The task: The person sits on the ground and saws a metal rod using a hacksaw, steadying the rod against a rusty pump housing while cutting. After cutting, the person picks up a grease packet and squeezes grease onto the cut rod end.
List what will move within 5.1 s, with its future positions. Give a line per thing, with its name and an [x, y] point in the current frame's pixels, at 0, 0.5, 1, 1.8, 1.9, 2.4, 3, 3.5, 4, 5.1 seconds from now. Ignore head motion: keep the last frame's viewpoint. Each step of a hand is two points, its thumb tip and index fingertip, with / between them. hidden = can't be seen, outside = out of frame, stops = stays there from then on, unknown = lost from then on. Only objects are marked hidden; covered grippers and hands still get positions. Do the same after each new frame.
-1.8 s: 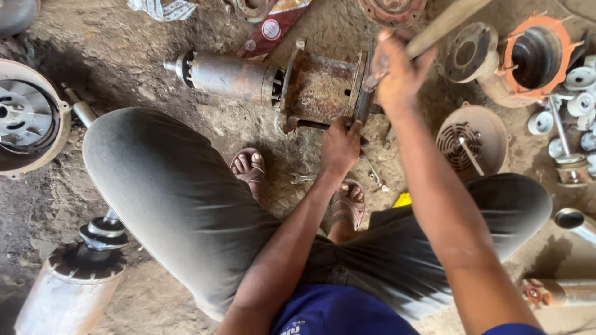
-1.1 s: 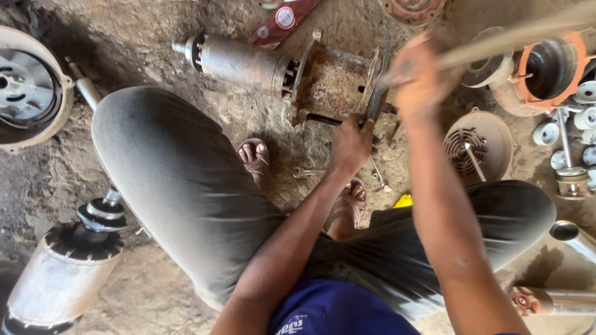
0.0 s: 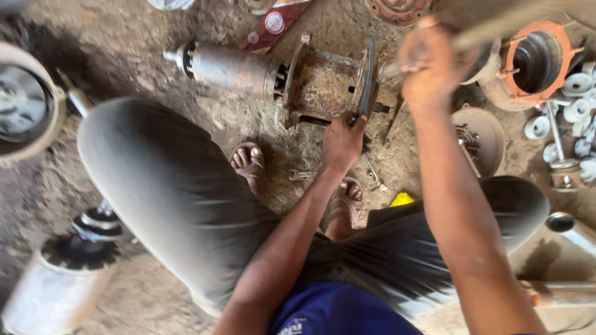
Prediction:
wooden-handled hammer: [466, 39] [480, 34] [447, 53] [458, 46] [432, 43] [439, 46] [483, 37] [446, 53] [427, 47] [478, 46]
right hand: [423, 29]/[424, 38] [426, 26]/[422, 35] [397, 37]/[401, 56] [411, 34]/[411, 53] [401, 36]/[406, 43] [403, 41]/[411, 45] [433, 24]/[431, 41] [401, 34]/[404, 56] [403, 22]/[425, 7] [412, 37]/[414, 40]

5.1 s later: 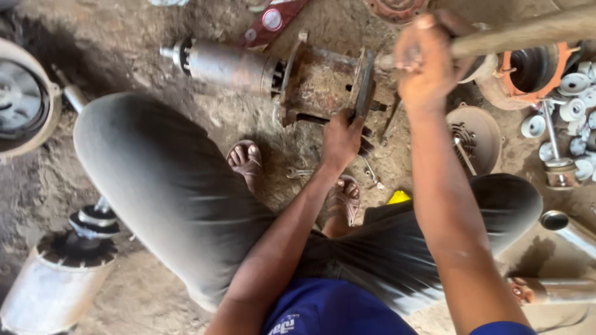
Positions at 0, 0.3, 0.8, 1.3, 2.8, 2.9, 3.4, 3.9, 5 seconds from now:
wooden-handled hammer: [475, 45] [449, 42] [466, 26] [474, 31] [435, 37] [457, 35] [473, 30] [470, 24] [441, 30]
gray braided rod-like packing cord: [363, 88] [366, 89] [365, 88] [367, 91] [364, 96] [365, 96] [364, 97] [363, 102] [361, 102]
left hand: [359, 118]/[360, 118] [360, 119]/[361, 120] [359, 122]/[361, 128] [360, 126]/[363, 131] [360, 129]/[362, 130] [361, 130]/[362, 132] [359, 134]/[360, 133] [358, 136]/[357, 135] [355, 133]/[355, 132]
right hand: [409, 35]/[411, 39] [415, 35]/[430, 28] [425, 16]/[422, 30] [424, 20]/[421, 36] [404, 21]/[409, 23] [422, 19]/[421, 26] [419, 19]/[423, 31] [430, 8]/[422, 23] [409, 22]/[412, 23]

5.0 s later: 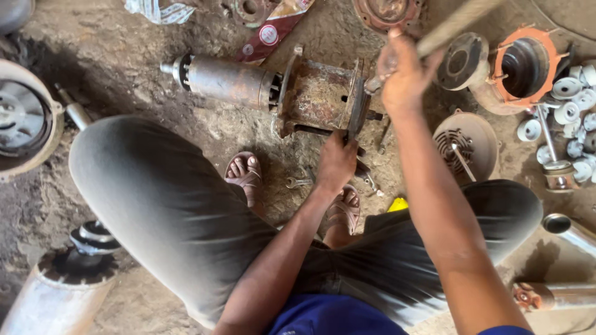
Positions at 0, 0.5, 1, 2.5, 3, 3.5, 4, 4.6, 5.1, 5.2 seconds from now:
wooden-handled hammer: [432, 41] [449, 48] [468, 35] [413, 42] [425, 45] [441, 54] [397, 118] [390, 126] stops
gray braided rod-like packing cord: [358, 112] [359, 105] [362, 102] [358, 109] [360, 101] [359, 94] [367, 65] [410, 94] [447, 89] [452, 81]
left hand: [353, 142]/[352, 141] [352, 135]/[355, 129] [355, 135]/[359, 137] [352, 141]/[353, 138] [353, 129]/[357, 132] [357, 120]/[361, 119] [364, 110]/[365, 107] [382, 133]/[376, 131] [367, 140]/[368, 135] [364, 141]/[365, 134]
right hand: [400, 34]/[404, 35] [410, 37]/[409, 43] [423, 25]/[419, 41] [392, 29]/[399, 23] [395, 36]/[401, 36] [412, 41]/[412, 50] [385, 127]/[395, 136] [434, 84]/[412, 75] [467, 77]/[462, 75] [447, 90]/[444, 81]

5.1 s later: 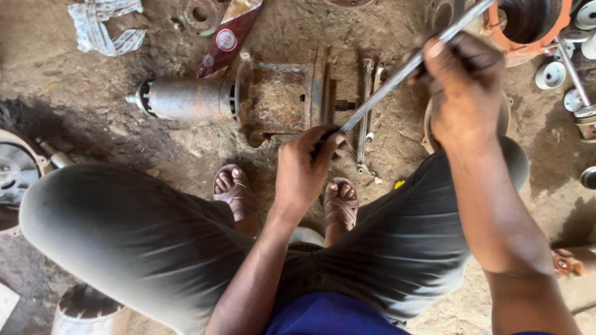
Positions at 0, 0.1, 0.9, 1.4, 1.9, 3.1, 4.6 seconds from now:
gray braided rod-like packing cord: [410, 67] [415, 56] [430, 71] [456, 80] [456, 57] [445, 21] [377, 94]
left hand: [336, 138]/[338, 130] [334, 138]/[336, 130] [352, 152]/[356, 148] [351, 162]/[357, 156] [321, 140]/[323, 131] [290, 126]/[291, 119] [349, 155]/[358, 146]
right hand: [427, 51]/[421, 49] [405, 72]/[401, 61] [486, 26]/[493, 22] [579, 13]/[593, 11] outside/[572, 10] [506, 24]/[512, 12] [383, 116]/[377, 96]

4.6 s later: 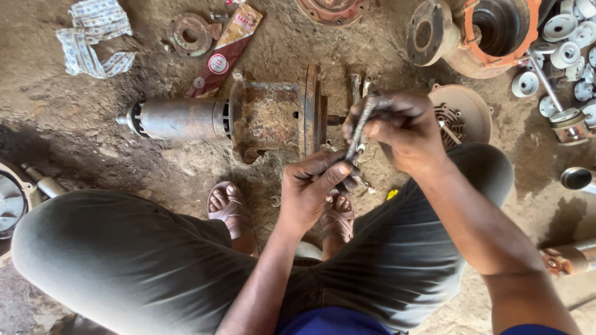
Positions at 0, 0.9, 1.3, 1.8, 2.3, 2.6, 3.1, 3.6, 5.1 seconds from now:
gray braided rod-like packing cord: [368, 110] [347, 129] [352, 124] [349, 122] [346, 119] [341, 125] [347, 108] [341, 108] [345, 80]
left hand: [344, 169]/[352, 159] [347, 152]/[337, 127] [353, 151]/[340, 129] [343, 148]/[332, 125] [335, 149]/[329, 124] [341, 153]/[332, 131] [337, 150]/[332, 131] [331, 152]/[324, 132] [331, 152]/[324, 135]
right hand: [376, 132]/[369, 112] [350, 137]/[335, 123] [355, 130]/[341, 128] [351, 121]/[340, 118] [347, 128]/[335, 120] [339, 130]/[327, 124] [336, 130]/[328, 119] [328, 138]/[319, 125] [324, 135]/[314, 126]

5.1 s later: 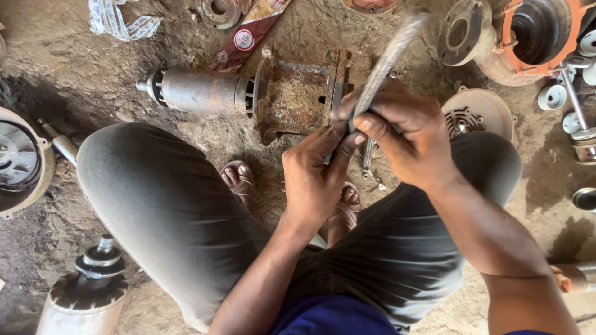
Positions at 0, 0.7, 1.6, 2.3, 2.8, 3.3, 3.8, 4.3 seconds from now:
gray braided rod-like packing cord: [384, 67] [419, 62] [435, 62] [407, 72] [390, 94] [384, 102] [396, 99] [411, 97]
left hand: [357, 140]/[352, 122] [351, 136]/[347, 115] [352, 135]/[346, 112] [349, 138]/[342, 119] [349, 137]/[342, 119] [351, 140]/[344, 121] [353, 139]/[350, 123] [358, 144]/[352, 123]
right hand: [356, 121]/[346, 111] [363, 118]/[352, 103] [365, 112]/[358, 98] [358, 124]/[350, 108] [360, 126]/[354, 113] [364, 126]/[359, 115] [367, 119]/[365, 112] [382, 112]/[379, 107]

